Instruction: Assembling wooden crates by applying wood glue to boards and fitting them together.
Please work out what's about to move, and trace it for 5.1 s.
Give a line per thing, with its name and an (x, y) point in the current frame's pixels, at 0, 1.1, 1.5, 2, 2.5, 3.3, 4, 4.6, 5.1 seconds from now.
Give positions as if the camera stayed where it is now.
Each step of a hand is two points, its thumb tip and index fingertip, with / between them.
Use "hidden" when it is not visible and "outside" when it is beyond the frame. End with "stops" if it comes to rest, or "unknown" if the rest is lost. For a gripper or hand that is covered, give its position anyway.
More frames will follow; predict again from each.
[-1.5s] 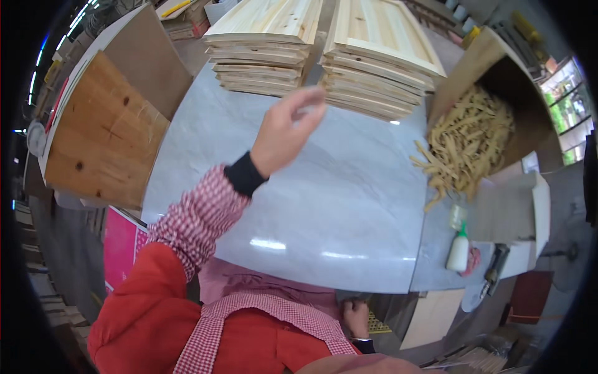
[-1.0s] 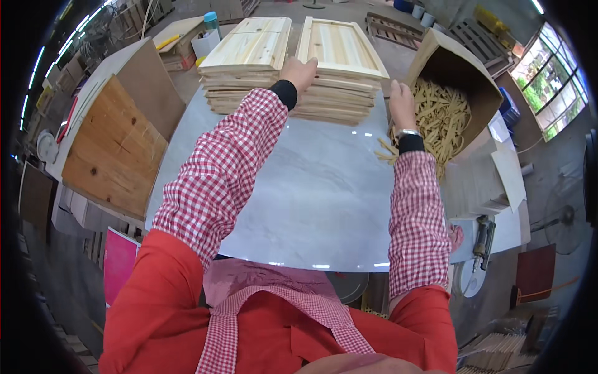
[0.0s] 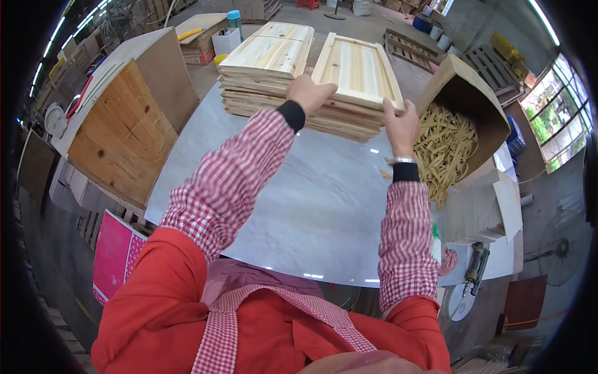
framed wooden panel with a dark knot: (358, 71) (307, 236) (287, 260) (284, 256) (283, 230) (290, 234) (255, 231) (246, 228) (246, 232)
framed wooden panel with a corner knot: hidden (319, 173) (290, 245) stops
left hand: (330, 90)/(315, 91) (272, 267)/(276, 254) (247, 271)/(245, 250) (267, 278)/(276, 266) (248, 265)/(246, 249) (253, 295)/(253, 285) (224, 262)/(230, 253) (220, 270)/(221, 259) (222, 269)/(224, 258)
right hand: (387, 103)/(407, 103) (321, 285)/(331, 273) (352, 260)/(357, 255) (375, 236)/(372, 233) (371, 229)/(368, 226) (358, 180)/(366, 173) (304, 180)/(310, 179) (407, 228)/(420, 223) (433, 249)/(449, 250)

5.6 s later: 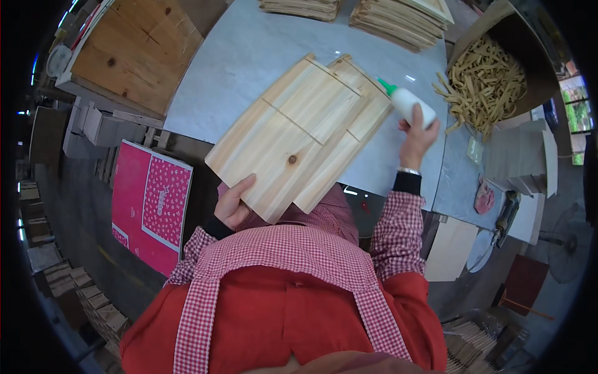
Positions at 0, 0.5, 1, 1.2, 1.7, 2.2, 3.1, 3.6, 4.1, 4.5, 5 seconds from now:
framed wooden panel with a dark knot: (285, 136) (285, 135) (284, 136) (284, 136) (285, 135) (281, 139) (282, 140) (284, 141) (280, 143) (281, 150) (281, 144)
white glue bottle with green nozzle: (411, 107) (380, 73) (412, 103) (415, 102) (418, 100) (397, 99) (389, 110) (410, 136) (386, 157) (334, 210) (313, 228)
left hand: (252, 178)/(255, 167) (251, 182)/(251, 171) (249, 181)/(249, 170) (250, 181)/(250, 171) (250, 179)/(251, 169) (245, 179)/(248, 169) (249, 180)/(251, 169) (247, 177)/(253, 167) (247, 174)/(253, 166) (252, 168)/(257, 156) (254, 165)/(259, 152)
right hand: (419, 105)/(424, 110) (379, 71)/(396, 73) (408, 107)/(424, 94) (413, 109)/(428, 92) (416, 99)/(432, 88) (402, 96)/(414, 96) (388, 112)/(407, 99) (416, 133)/(424, 134) (395, 152)/(403, 149) (345, 203)/(359, 190) (325, 223)/(341, 206)

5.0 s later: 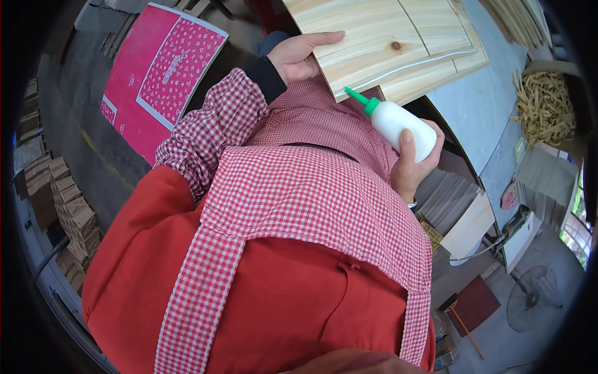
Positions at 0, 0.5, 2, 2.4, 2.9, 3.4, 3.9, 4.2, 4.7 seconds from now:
framed wooden panel with a dark knot: (392, 26) (379, 30) outside outside outside stops
framed wooden panel with a corner knot: (435, 73) (435, 73) (435, 73) (435, 73) (435, 73) (404, 44) (419, 43) (425, 38) (423, 40)
white glue bottle with green nozzle: (401, 129) (453, 35) (524, 162) (518, 128) (462, 40) (475, 66) (487, 122) (509, 106) (509, 100)
left hand: (341, 36)/(341, 32) (339, 40)/(342, 38) outside outside (325, 41)/(331, 58) (370, 54)/(372, 60) (373, 47)/(376, 53) (371, 40)/(377, 43) (371, 40)/(376, 43)
right hand: (404, 132)/(421, 123) (463, 35)/(468, 40) (533, 183)/(524, 161) (529, 146)/(518, 130) (467, 38)/(477, 44) (473, 62)/(490, 61) (493, 122)/(497, 125) (518, 112)/(512, 114) (519, 101)/(515, 105)

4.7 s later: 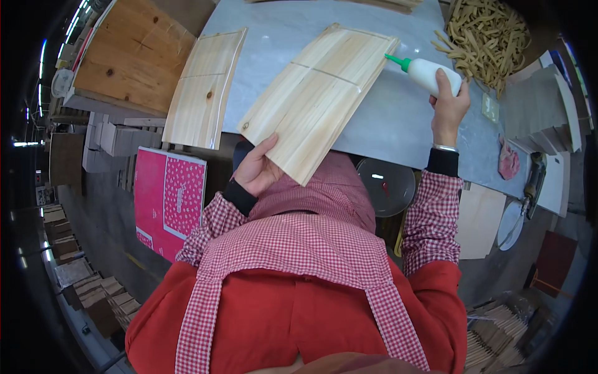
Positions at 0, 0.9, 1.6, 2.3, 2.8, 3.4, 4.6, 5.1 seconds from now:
framed wooden panel with a corner knot: (318, 98) (311, 89) outside outside stops
cross-braced wooden panel with a large knot: hidden hidden outside outside outside (292, 73) (278, 119) (297, 119)
cross-braced wooden panel with small knots: hidden hidden hidden hidden outside (351, 92) (354, 131) (366, 131)
white glue bottle with green nozzle: (433, 77) (374, 156) (498, 171) (458, 94) (457, 94) (458, 85) (482, 74) (477, 114)
left hand: (274, 136)/(288, 129) (278, 117)/(292, 111) outside outside outside (238, 121)/(244, 111) (260, 167)/(264, 153) (291, 159)/(298, 142)
right hand: (440, 70)/(445, 75) (382, 151)/(392, 137) (514, 195)/(502, 166) (480, 104)/(457, 98) (477, 102)/(462, 95) (474, 103)/(477, 88) (499, 95)/(482, 67) (499, 133)/(485, 109)

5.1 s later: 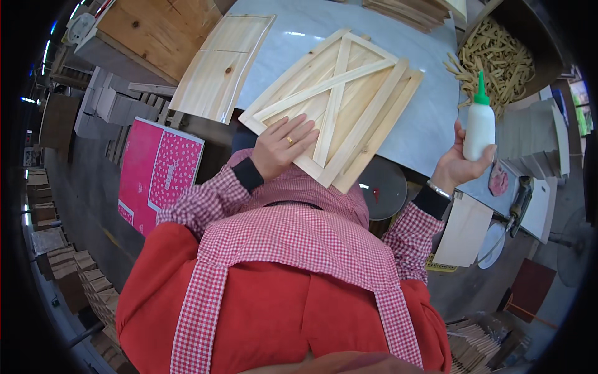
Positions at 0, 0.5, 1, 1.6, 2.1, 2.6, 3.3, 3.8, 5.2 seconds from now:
cross-braced wooden panel with a large knot: (327, 101) (279, 137) hidden hidden hidden hidden hidden hidden (345, 94)
cross-braced wooden panel with small knots: (381, 126) (341, 104) (341, 105) (342, 105) (334, 109) (325, 118) (334, 101) (337, 93) (336, 95)
white glue bottle with green nozzle: (479, 129) (462, 91) (401, 46) (438, 74) (412, 84) (360, 73) (418, 107) (429, 125) (443, 93)
left hand: (302, 144)/(313, 127) (305, 134)/(313, 130) (280, 135)/(267, 126) (284, 130)/(273, 121) (276, 140)/(267, 135) (281, 147)/(275, 142) (282, 121)/(279, 117) (274, 105)/(271, 112) (285, 134)/(295, 127)
right hand: (497, 147)/(486, 126) (475, 100)/(473, 96) (399, 41)/(419, 44) (436, 70)/(452, 67) (420, 78)/(429, 79) (361, 69)/(378, 64) (418, 105)/(433, 99) (438, 123)/(443, 122) (454, 88)/(454, 92)

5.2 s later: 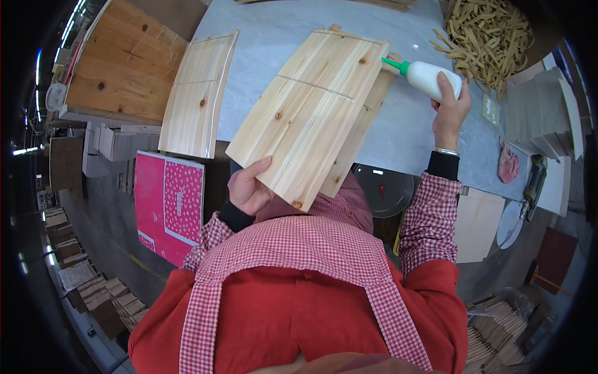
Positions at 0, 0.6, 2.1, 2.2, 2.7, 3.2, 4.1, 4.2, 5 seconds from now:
cross-braced wooden panel with a large knot: (360, 136) (360, 136) (360, 136) (360, 136) (360, 136) (318, 109) (317, 113) (318, 114) hidden
cross-braced wooden panel with small knots: (308, 112) (302, 85) hidden hidden hidden hidden hidden hidden hidden
white glue bottle with green nozzle: (432, 80) (396, 137) (432, 112) (422, 89) (373, 36) (427, 70) (399, 110) (410, 119) (444, 83)
left hand: (267, 160)/(279, 147) (269, 120)/(283, 108) outside (240, 3)/(253, 2) (275, 172)/(287, 175) (291, 152)/(304, 150) (298, 155)/(310, 150) (298, 155)/(310, 150) unknown
right hand: (443, 74)/(445, 77) (409, 130)/(412, 121) (448, 113)/(447, 105) (434, 90)/(440, 88) (372, 32)/(391, 25) (423, 66)/(440, 59) (397, 108)/(414, 96) (409, 116)/(427, 106) (454, 82)/(457, 84)

